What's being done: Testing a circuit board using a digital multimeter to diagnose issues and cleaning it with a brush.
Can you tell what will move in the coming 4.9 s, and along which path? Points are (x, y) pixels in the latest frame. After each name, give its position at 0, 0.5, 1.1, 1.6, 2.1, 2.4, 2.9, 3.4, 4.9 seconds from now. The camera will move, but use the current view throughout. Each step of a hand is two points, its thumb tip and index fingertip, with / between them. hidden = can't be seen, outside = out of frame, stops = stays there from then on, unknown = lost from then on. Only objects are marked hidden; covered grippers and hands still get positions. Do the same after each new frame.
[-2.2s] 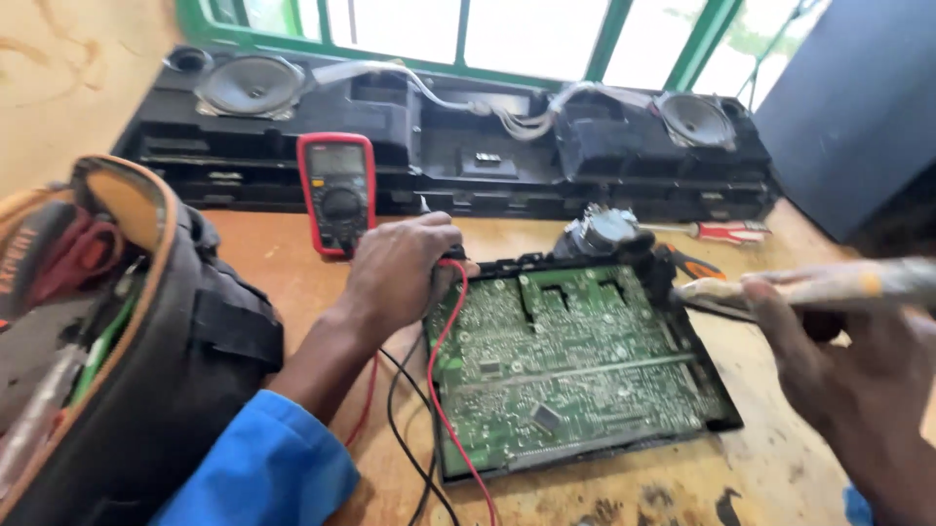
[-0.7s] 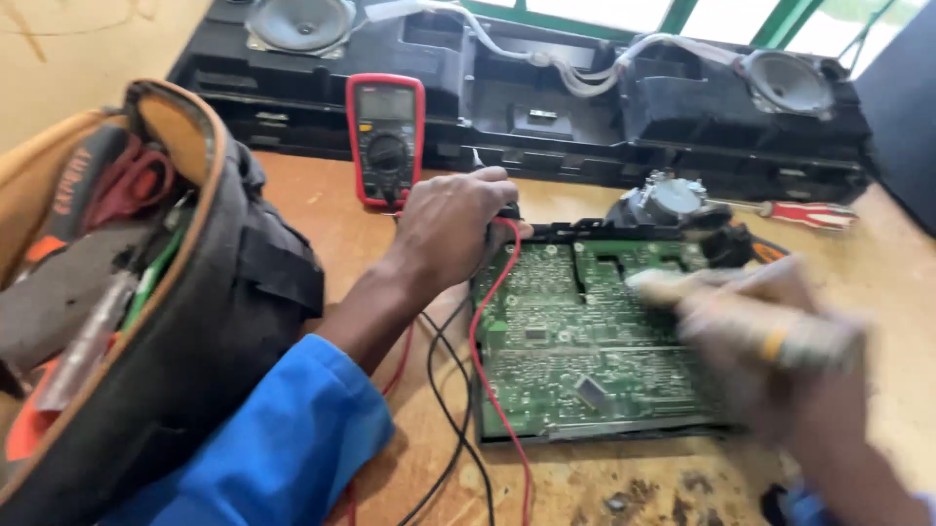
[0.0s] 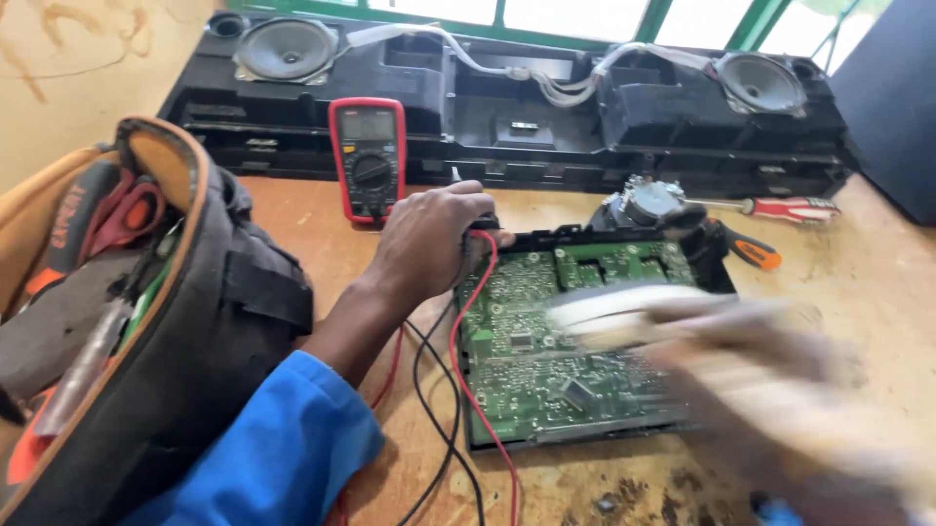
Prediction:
paintbrush with worn wooden handle: (702, 351) (873, 284) (811, 342) stops
red multimeter probe: (468, 226) (471, 225) (500, 245) (517, 295) (482, 262) (534, 284) (545, 283) (549, 320) (546, 324)
black multimeter probe: (480, 221) (483, 220) (490, 239) (551, 281) (673, 249) (633, 322) (688, 291) (689, 358) (679, 371)
left hand: (519, 231)/(476, 235) (521, 236)/(480, 230) (554, 230)/(580, 240) (515, 308)/(609, 241) (519, 251)/(557, 212) (546, 240)/(582, 248) (570, 287)/(580, 283) (583, 325)/(580, 324) (580, 328)/(576, 330)
right hand: (669, 375)/(676, 343) (876, 298)/(878, 279) (795, 327)/(783, 277) (559, 284)/(574, 284) (631, 234)/(584, 238) (567, 307)/(544, 302) (633, 264)/(591, 245) (620, 354)/(628, 351) (610, 365)/(621, 365)

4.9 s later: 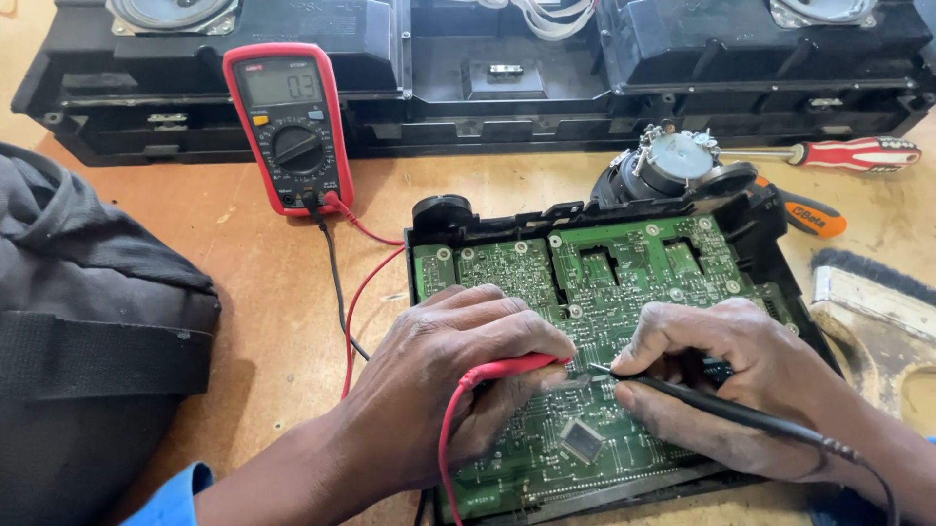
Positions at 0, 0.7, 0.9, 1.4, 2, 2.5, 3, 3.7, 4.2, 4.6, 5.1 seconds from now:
red multimeter probe: (519, 364) (526, 366) (530, 366) (528, 366) (531, 365) (530, 366) (536, 353) (532, 366) stops
black multimeter probe: (709, 402) (732, 393) (727, 394) (726, 398) (728, 398) (721, 401) (727, 380) (723, 395) stops
left hand: (568, 370)/(563, 368) (573, 377)/(575, 361) (574, 379)/(577, 359) (571, 379)/(580, 360) (572, 378)/(580, 357) (573, 377)/(580, 363) (556, 372)/(574, 354) (563, 380)/(573, 362) stops
right hand: (614, 392)/(630, 391) (631, 379)/(646, 380) (629, 380)/(644, 384) (625, 384)/(642, 385) (629, 384)/(644, 386) (625, 386)/(640, 389) (637, 376)/(647, 377) (633, 385)/(649, 382) stops

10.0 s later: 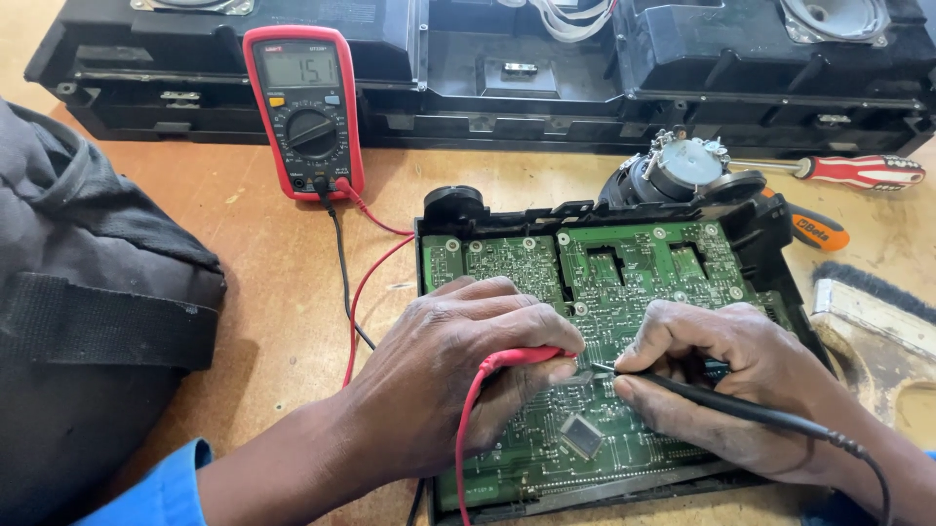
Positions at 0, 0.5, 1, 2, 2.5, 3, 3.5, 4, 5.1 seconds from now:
red multimeter probe: (526, 355) (523, 331) (525, 291) (521, 296) (519, 301) (519, 300) (517, 302) (502, 287) (478, 291)
black multimeter probe: (714, 400) (728, 334) (690, 304) (692, 301) (686, 298) (684, 294) (685, 298) (682, 315) (712, 321)
left hand: (570, 363)/(569, 362) (556, 333)/(581, 306) (544, 305)/(567, 266) (542, 309)/(568, 270) (544, 309)/(561, 269) (542, 313)/(561, 270) (542, 315)/(560, 270) (535, 289)/(546, 259) (538, 306)/(524, 317)
right hand: (620, 389)/(630, 388) (640, 332)/(626, 297) (639, 308)/(627, 273) (657, 293)/(614, 268) (657, 295)/(619, 271) (660, 298)/(622, 268) (655, 301)/(618, 271) (640, 317)/(617, 269) (670, 319)/(639, 314)

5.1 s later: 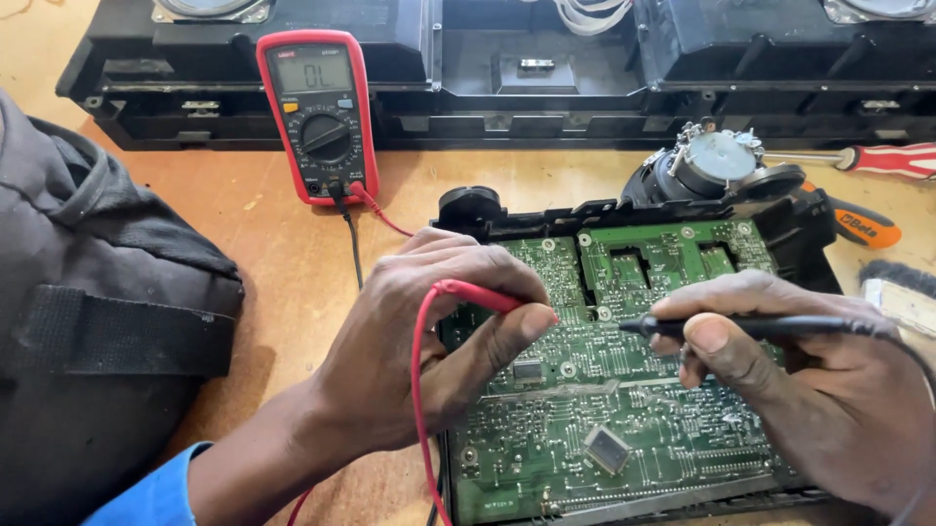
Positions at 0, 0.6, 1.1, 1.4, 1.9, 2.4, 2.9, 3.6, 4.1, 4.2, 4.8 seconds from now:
red multimeter probe: (490, 298) (494, 294) (501, 300) (531, 370) (535, 374) (534, 376) (541, 394) (543, 391) (542, 391) (542, 389) (547, 401)
black multimeter probe: (746, 326) (714, 343) (711, 351) (754, 367) (737, 376) (739, 392) (746, 395) (746, 400) (745, 398) (745, 396) (752, 391)
left hand: (554, 315)/(540, 325) (555, 309)/(542, 314) (561, 318)/(549, 320) (591, 394)/(581, 381) (593, 395)/(582, 383) (590, 392)/(583, 383) (596, 413)/(597, 385) (591, 408)/(596, 386) (591, 404)/(595, 389) (590, 404)/(594, 388) (598, 419)/(603, 388)
right hand: (699, 324)/(665, 318) (666, 346)/(631, 308) (649, 358)/(626, 324) (683, 360)/(671, 336) (675, 357)/(626, 342) (649, 374)/(625, 358) (660, 373)/(646, 359) (652, 376)/(633, 363) (654, 373)/(636, 364) (655, 371)/(636, 365) (662, 367)/(649, 359)

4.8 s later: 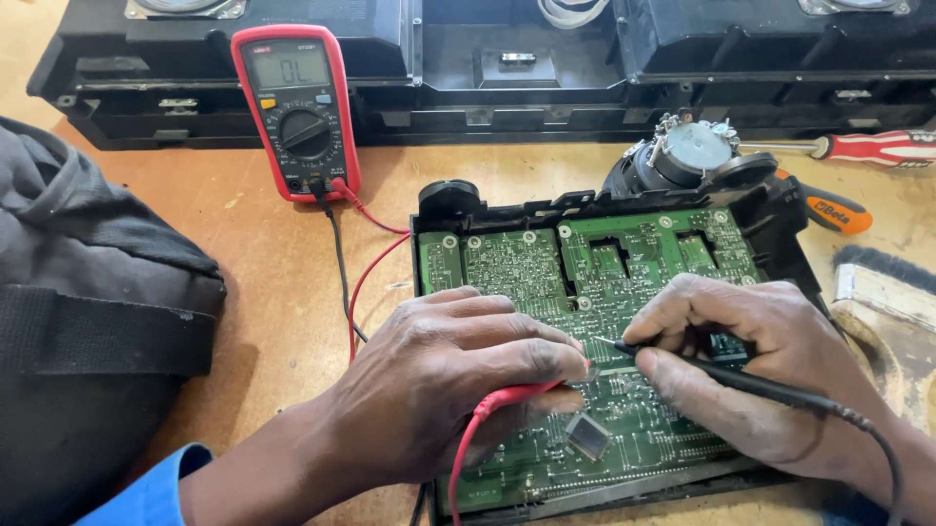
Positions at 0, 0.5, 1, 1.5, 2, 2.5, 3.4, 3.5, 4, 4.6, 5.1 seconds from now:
red multimeter probe: (525, 392) (523, 392) (523, 382) (525, 390) (540, 486) (544, 488) (548, 491) (548, 491) (549, 460) (550, 458) (555, 446)
black multimeter probe: (728, 377) (725, 382) (726, 381) (726, 379) (781, 434) (769, 432) (770, 435) (771, 435) (778, 445) (773, 445) (786, 437)
left hand: (574, 408)/(581, 377) (576, 410)/(580, 380) (574, 402)/(579, 378) (573, 414)/(582, 382) (607, 510)/(607, 481) (598, 506)/(607, 480) (593, 507)/(612, 484) (593, 508)/(612, 485) (598, 481)/(610, 453) (597, 480)/(602, 459) (599, 474)/(611, 442)
right hand: (642, 356)/(629, 349) (637, 362)/(625, 354) (637, 358)/(625, 354) (638, 356)/(626, 350) (669, 446)/(674, 444) (658, 446)/(670, 447) (657, 451)/(670, 451) (657, 452)/(669, 450) (664, 470)/(682, 472) (660, 470)/(678, 470) (671, 470)/(691, 467)

